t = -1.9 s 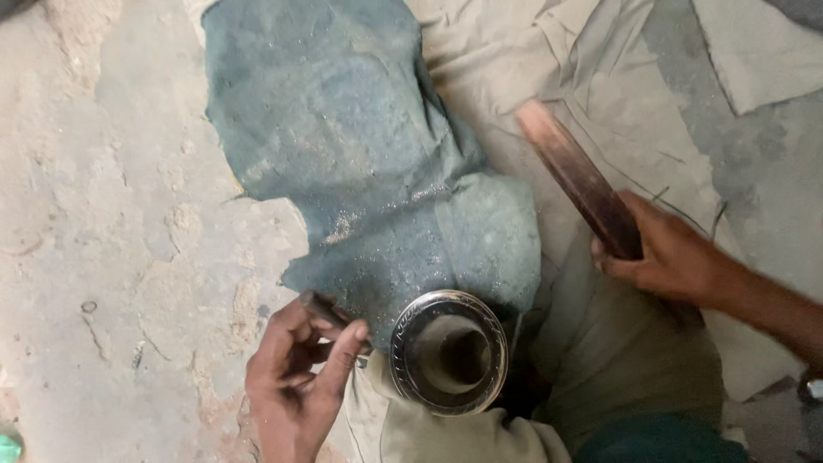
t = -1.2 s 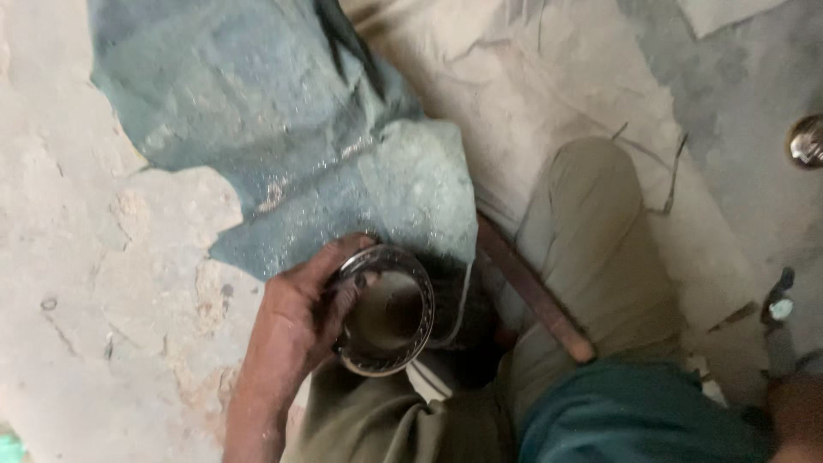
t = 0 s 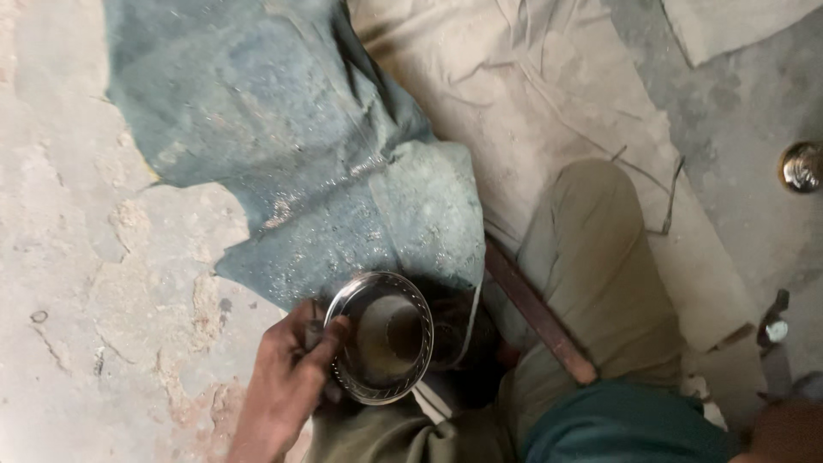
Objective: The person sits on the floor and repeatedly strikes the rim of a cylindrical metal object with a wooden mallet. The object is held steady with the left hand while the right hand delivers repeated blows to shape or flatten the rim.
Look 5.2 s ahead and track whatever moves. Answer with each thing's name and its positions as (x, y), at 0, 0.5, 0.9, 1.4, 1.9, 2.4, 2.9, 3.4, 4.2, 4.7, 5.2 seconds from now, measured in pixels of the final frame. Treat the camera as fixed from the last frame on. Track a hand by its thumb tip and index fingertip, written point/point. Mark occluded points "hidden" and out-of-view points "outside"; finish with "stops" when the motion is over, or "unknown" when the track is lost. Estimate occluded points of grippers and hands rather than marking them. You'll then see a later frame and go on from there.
wooden stick mallet: (532, 306) (532, 306) (550, 318) (627, 217) (567, 234) (609, 185) (571, 187) (559, 196) (575, 199) (606, 192) (590, 206)
small metal punch: (318, 334) (278, 373) (300, 341) (359, 244) (365, 238) (387, 248) (389, 254) (389, 260) (397, 261) (412, 260) (411, 261)
cylindrical metal vessel with engraved rim: (378, 337) (390, 320) stops
left hand: (337, 325)/(331, 355) (289, 358)/(296, 377) (329, 319)/(330, 299) (375, 268)/(366, 242) (382, 261)/(367, 235) (402, 267)/(392, 239) (403, 269)/(388, 242) (404, 270)/(401, 241) (403, 272)/(407, 243) stops
right hand: (630, 393)/(610, 312) (626, 389)/(602, 312) (540, 325)/(513, 267) (595, 272)/(589, 207) (567, 310)/(550, 229) (613, 238)/(600, 185) (598, 209)/(567, 155) (620, 208)/(579, 154) (629, 205)/(603, 166) (629, 207)/(607, 162) (641, 214)/(608, 175)

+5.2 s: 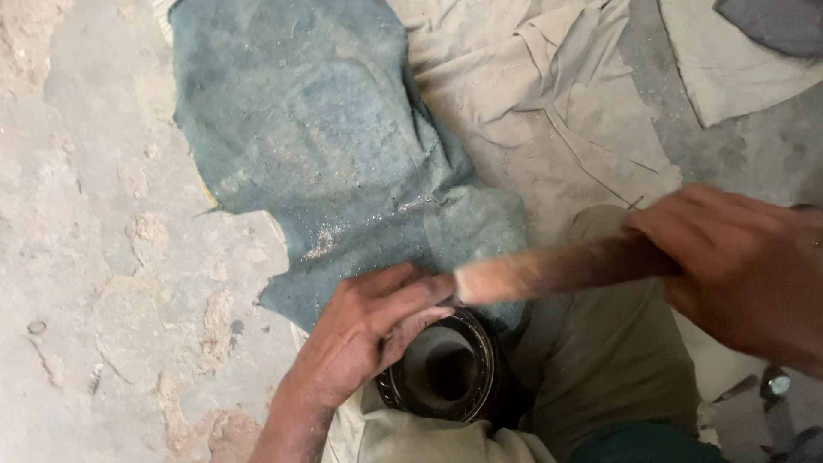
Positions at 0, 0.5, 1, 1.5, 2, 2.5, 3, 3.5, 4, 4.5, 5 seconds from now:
wooden stick mallet: (624, 257) (609, 217) (587, 230) (588, 238) (614, 238) (606, 244) (619, 234) (618, 251) (615, 227) (581, 246) (583, 229)
small metal punch: (451, 301) (399, 280) (409, 295) (415, 296) (430, 294) (434, 297) (444, 297) (448, 297) (395, 281) (396, 286) (397, 290)
left hand: (448, 312)/(449, 288) (421, 300)/(399, 277) (426, 304)/(408, 291) (428, 311)/(421, 280) (434, 313)/(427, 278) (437, 315)/(434, 283) (439, 314)/(439, 282) (443, 312)/(444, 280) (411, 305)/(395, 281) (420, 311)/(409, 296) (413, 307)/(396, 286)
right hand: (668, 267)/(639, 227) (653, 240)/(620, 192) (628, 246)/(585, 191) (644, 236)/(610, 205) (631, 260)/(611, 223) (632, 246)/(619, 216) (635, 250)/(618, 217) (655, 251)/(637, 220) (646, 243)/(627, 218) (618, 258)/(583, 212) (603, 252)/(580, 201)

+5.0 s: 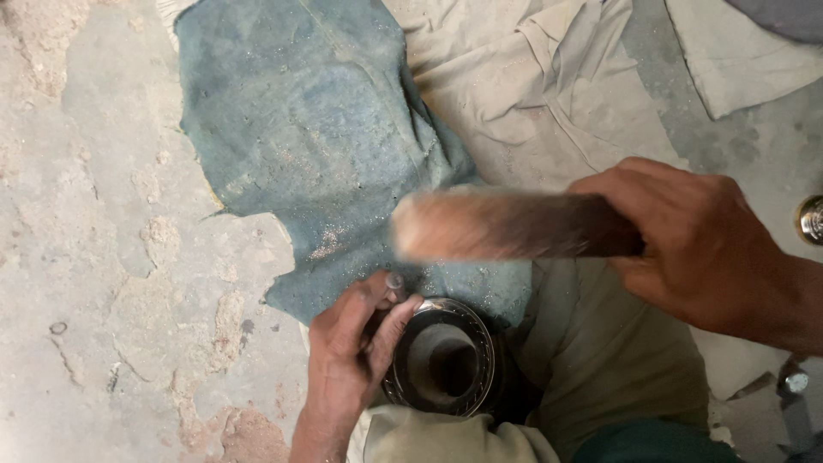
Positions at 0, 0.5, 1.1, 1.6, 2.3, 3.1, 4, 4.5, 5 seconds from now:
wooden stick mallet: (585, 225) (595, 238) (586, 245) (591, 246) (597, 233) (561, 241) (585, 229) (584, 246) (588, 229)
small metal punch: (400, 288) (407, 289) (417, 289) (422, 287) (391, 291) (396, 297) (406, 292) (410, 294) (416, 290)
left hand: (416, 305)/(399, 284) (418, 310)/(401, 289) (421, 313)/(411, 278) (424, 313)/(418, 275) (405, 312)/(384, 295) (410, 313)/(390, 301) (412, 317)/(402, 283) (416, 318)/(410, 278) (415, 320)/(412, 281)
right hand: (606, 248)/(581, 197) (628, 249)/(594, 211) (611, 261)/(590, 218) (615, 263)/(591, 217) (617, 255)/(597, 212) (600, 258)/(562, 209) (593, 252)/(578, 218) (611, 254)/(583, 226) (595, 265)/(579, 219)

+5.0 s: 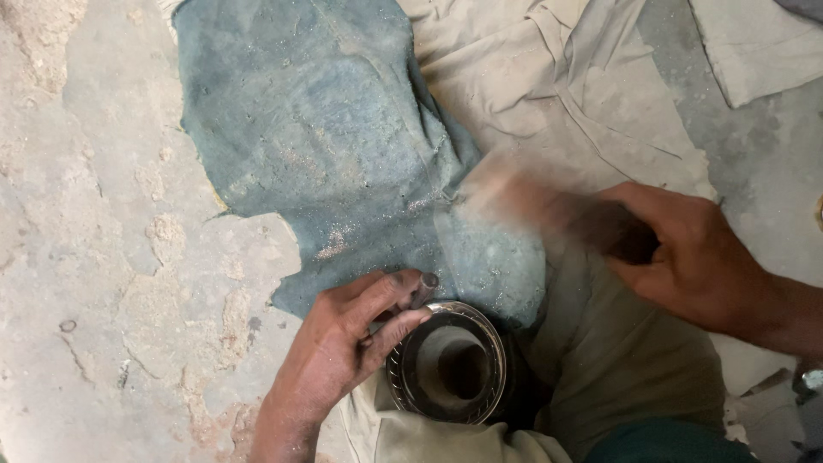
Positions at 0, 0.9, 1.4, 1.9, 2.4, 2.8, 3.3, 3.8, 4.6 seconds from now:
wooden stick mallet: (602, 225) (559, 259) (545, 258) (567, 278) (566, 266) (568, 271) (577, 267) (579, 246) (545, 277)
small metal punch: (424, 289) (370, 304) (383, 305) (394, 309) (397, 300) (401, 299) (405, 296) (362, 318) (379, 319)
left hand: (424, 320)/(420, 281) (397, 318)/(370, 297) (402, 325)/(381, 297) (406, 327)/(388, 301) (409, 329)/(393, 294) (411, 326)/(395, 291) (412, 326)/(398, 286) (390, 330)/(363, 308) (396, 332)/(376, 320)
right hand: (608, 262)/(592, 214) (581, 304)/(514, 208) (585, 307)/(518, 210) (610, 320)/(531, 228) (589, 311)/(536, 219) (583, 305)/(535, 222) (586, 308)/(542, 229) (580, 294)/(542, 198) (583, 314)/(511, 224)

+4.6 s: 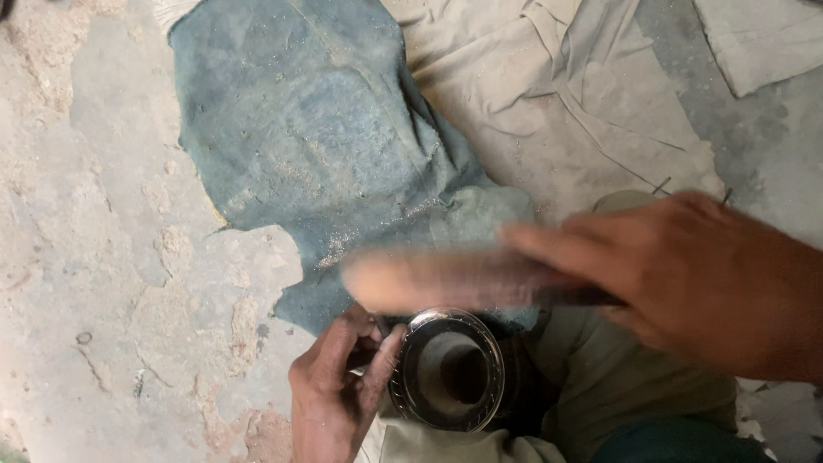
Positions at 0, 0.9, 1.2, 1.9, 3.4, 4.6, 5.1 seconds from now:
wooden stick mallet: (547, 278) (556, 274) (566, 249) (682, 217) (648, 258) (670, 188) (602, 194)
small metal punch: (382, 324) (389, 314) (391, 311) (460, 273) (453, 290) (417, 282) (411, 280)
left hand: (400, 337)/(379, 326) (402, 340)/(385, 306) (403, 338)/(388, 303) (466, 305)/(462, 262) (454, 307)/(458, 273) (425, 312)/(416, 268) (419, 309)/(406, 272)
right hand: (586, 314)/(510, 226) (590, 311)/(519, 226) (571, 301)/(524, 208) (663, 293)/(670, 201) (661, 295)/(660, 246) (634, 280)/(650, 236) (588, 263)/(584, 211)

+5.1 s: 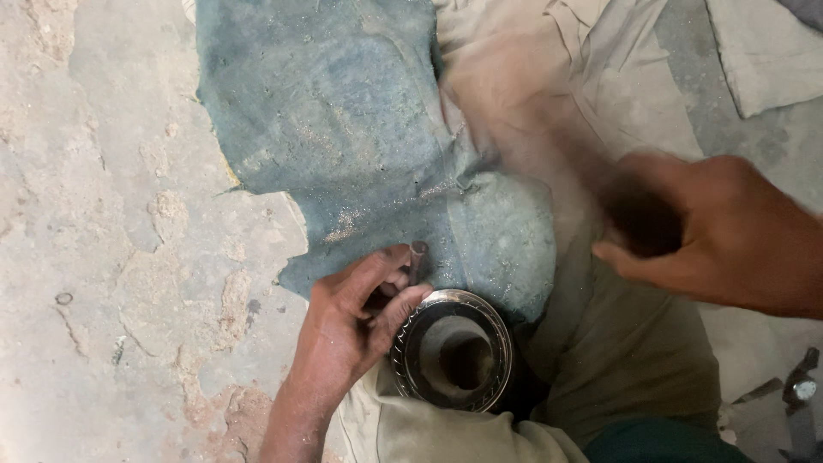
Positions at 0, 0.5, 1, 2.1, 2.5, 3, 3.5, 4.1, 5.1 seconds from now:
wooden stick mallet: (617, 193) (579, 237) (598, 190) (475, 253) (530, 311) (599, 279) (654, 236) (649, 234) (655, 238)
small metal punch: (417, 264) (409, 273) (390, 279) (365, 363) (428, 274) (400, 273) (432, 263) (444, 276) (455, 277)
left hand: (423, 293)/(413, 256) (416, 300)/(406, 259) (404, 306)/(385, 268) (376, 370)/(370, 333) (414, 300)/(435, 257) (417, 294)/(407, 265) (446, 292)/(434, 259) (454, 297)/(445, 261) (456, 298)/(455, 266)
right hand: (597, 260)/(597, 208) (610, 289)/(605, 250) (590, 267)/(601, 237) (475, 308)/(475, 267) (496, 382)/(499, 336) (579, 344)/(575, 284) (628, 298)/(617, 236) (700, 256)/(651, 203) (675, 262)/(656, 210)

